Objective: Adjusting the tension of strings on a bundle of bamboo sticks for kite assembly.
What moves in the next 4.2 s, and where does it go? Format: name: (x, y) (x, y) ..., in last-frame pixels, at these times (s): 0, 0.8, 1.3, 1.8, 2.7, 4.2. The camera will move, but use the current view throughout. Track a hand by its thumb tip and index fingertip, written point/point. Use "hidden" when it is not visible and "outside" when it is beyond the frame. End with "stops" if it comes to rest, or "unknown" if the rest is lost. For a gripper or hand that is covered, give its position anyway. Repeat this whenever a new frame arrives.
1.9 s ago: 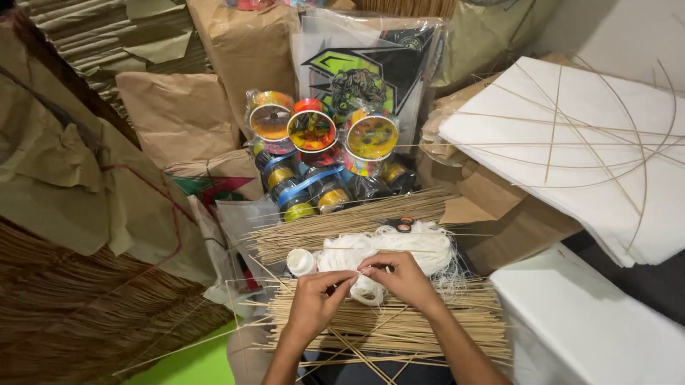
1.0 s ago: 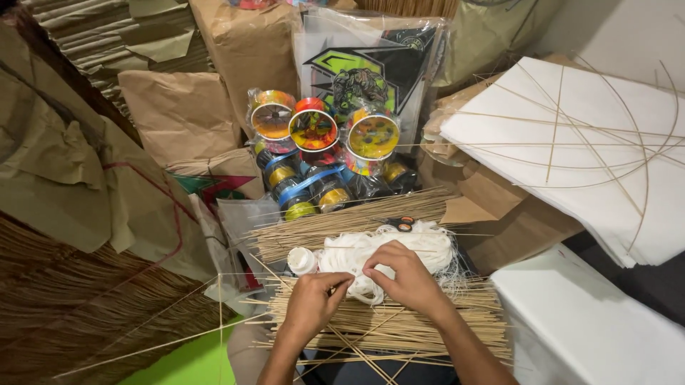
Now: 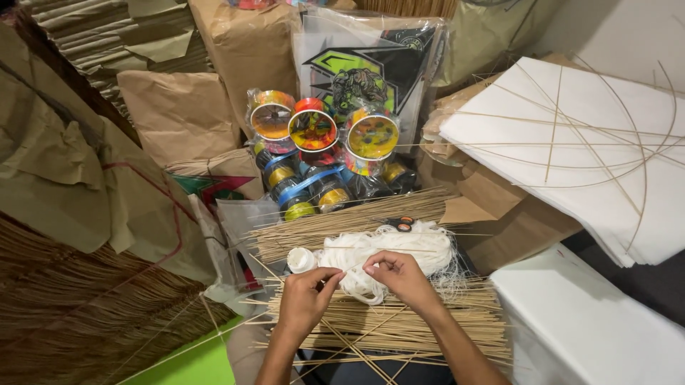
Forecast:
left hand: (344, 277)/(342, 272) (342, 269)/(342, 264) (332, 247)/(335, 239) (337, 265)/(340, 253) (342, 274)/(350, 259) (342, 274)/(344, 261)
right hand: (365, 267)/(363, 271) (361, 273)/(351, 269) (367, 278)/(356, 282) (394, 252)/(386, 252) (364, 252)/(361, 257) (347, 267)/(340, 267)

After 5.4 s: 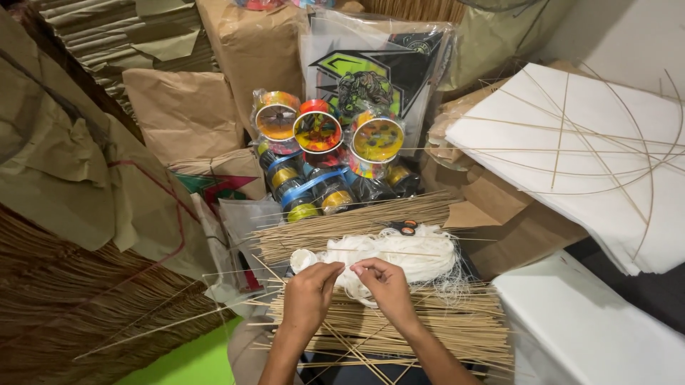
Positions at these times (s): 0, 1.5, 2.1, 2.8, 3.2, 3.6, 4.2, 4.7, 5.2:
bamboo kite frame with string: (219, 309) (226, 316) (227, 309) (235, 316) (241, 323) (238, 329) (241, 335) (243, 343) (240, 329)
left hand: (342, 273)/(344, 265) (349, 285)/(357, 277) (351, 287)/(362, 277) (344, 291)/(364, 274) (347, 291)/(365, 275) (345, 292)/(364, 276) (347, 293)/(362, 280) (350, 292)/(361, 282) (363, 286)/(369, 280)
right hand: (355, 268)/(349, 269) (376, 276)/(372, 275) (378, 269)/(377, 279) (379, 277)/(371, 278) (378, 275)/(374, 275) (383, 274)/(378, 273) (377, 278)/(372, 276) (373, 283)/(369, 282) (375, 289)/(371, 286)

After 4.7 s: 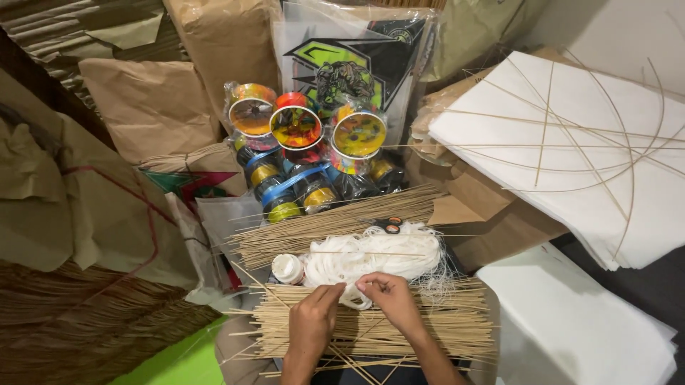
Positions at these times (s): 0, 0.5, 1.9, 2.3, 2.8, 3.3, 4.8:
bamboo kite frame with string: (225, 357) (221, 343) (226, 357) (230, 351) (225, 348) (223, 349) (221, 356)
left hand: (334, 296)/(345, 286) (348, 291)/(354, 284) (348, 291)/(350, 282) (353, 293)/(359, 286) (341, 296)/(350, 284) stops

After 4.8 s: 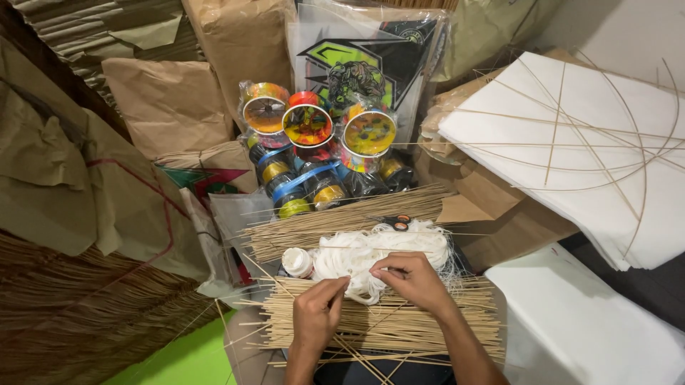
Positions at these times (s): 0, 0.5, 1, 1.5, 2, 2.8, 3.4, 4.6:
bamboo kite frame with string: (231, 342) (230, 340) (230, 341) (231, 341) (230, 343) (232, 340) (258, 266) (251, 221)
left hand: (344, 289)/(349, 279) (346, 291)/(352, 282) (347, 292)/(353, 283) (347, 293)/(352, 281) (347, 292)/(353, 281) (353, 293)/(355, 283) (259, 308)/(237, 296) (247, 207)/(268, 210)
right hand: (374, 273)/(369, 272) (373, 268)/(369, 269) (375, 268)/(371, 271) (374, 270)/(370, 272) (368, 278)/(362, 272) (364, 277)/(361, 281) (414, 228)/(411, 227) (454, 148)/(417, 157)

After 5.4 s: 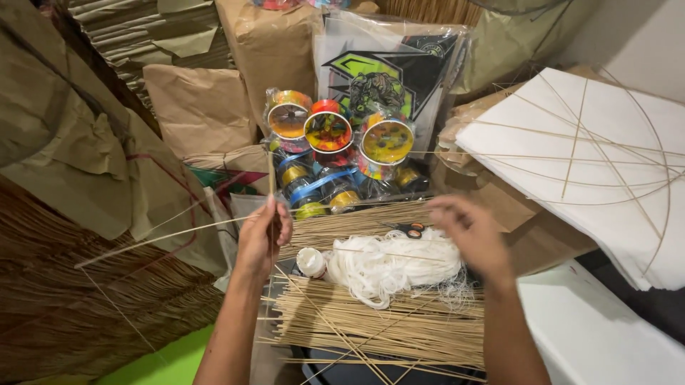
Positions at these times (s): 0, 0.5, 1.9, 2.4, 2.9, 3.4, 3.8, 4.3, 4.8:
bamboo kite frame with string: (272, 214) (265, 184) (249, 181) (240, 181) (267, 177) (268, 186) (268, 187) (270, 190) (313, 236)
left hand: (268, 198)/(283, 213) (254, 170)/(273, 179) (254, 189)/(271, 180) (245, 186)/(257, 173) (276, 187)/(288, 177) (256, 184)/(277, 178) (259, 183)/(280, 179) (262, 185)/(281, 182) (322, 225)/(336, 242)
right hand: (437, 217)/(428, 203) (316, 338)/(310, 333) (343, 294)/(337, 286) (331, 316)/(323, 305) (324, 327)/(324, 332) (326, 359)/(320, 340) (324, 357)/(324, 364) (329, 359)/(329, 366) (371, 260)/(365, 248)

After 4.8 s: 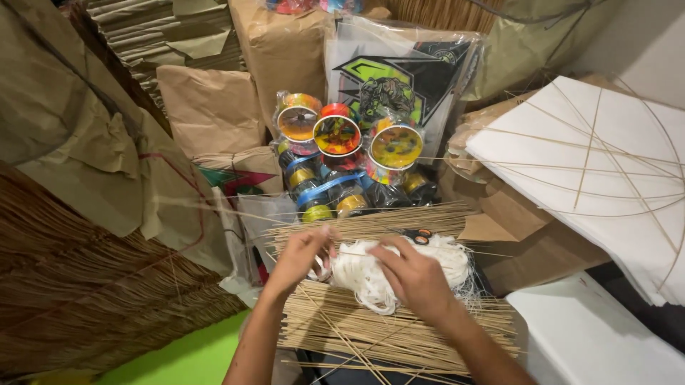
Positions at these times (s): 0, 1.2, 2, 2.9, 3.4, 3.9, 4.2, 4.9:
bamboo kite frame with string: (319, 237) (416, 233) (385, 243) (299, 220) (292, 207) (290, 202) (294, 202) (310, 219)
left hand: (329, 227)/(342, 244) (238, 256)/(245, 251) (309, 255)/(319, 273) (303, 229)/(308, 225) (294, 214)/(298, 210) (293, 210)/(296, 201) (295, 211)/(299, 204) (308, 225)/(311, 218)
right hand: (377, 263)/(371, 251) (434, 233)/(426, 230) (409, 242)/(396, 246) (409, 263)/(400, 260) (408, 267)/(396, 262) (390, 287)/(378, 281) (374, 303)/(363, 301) (390, 298)/(381, 297)

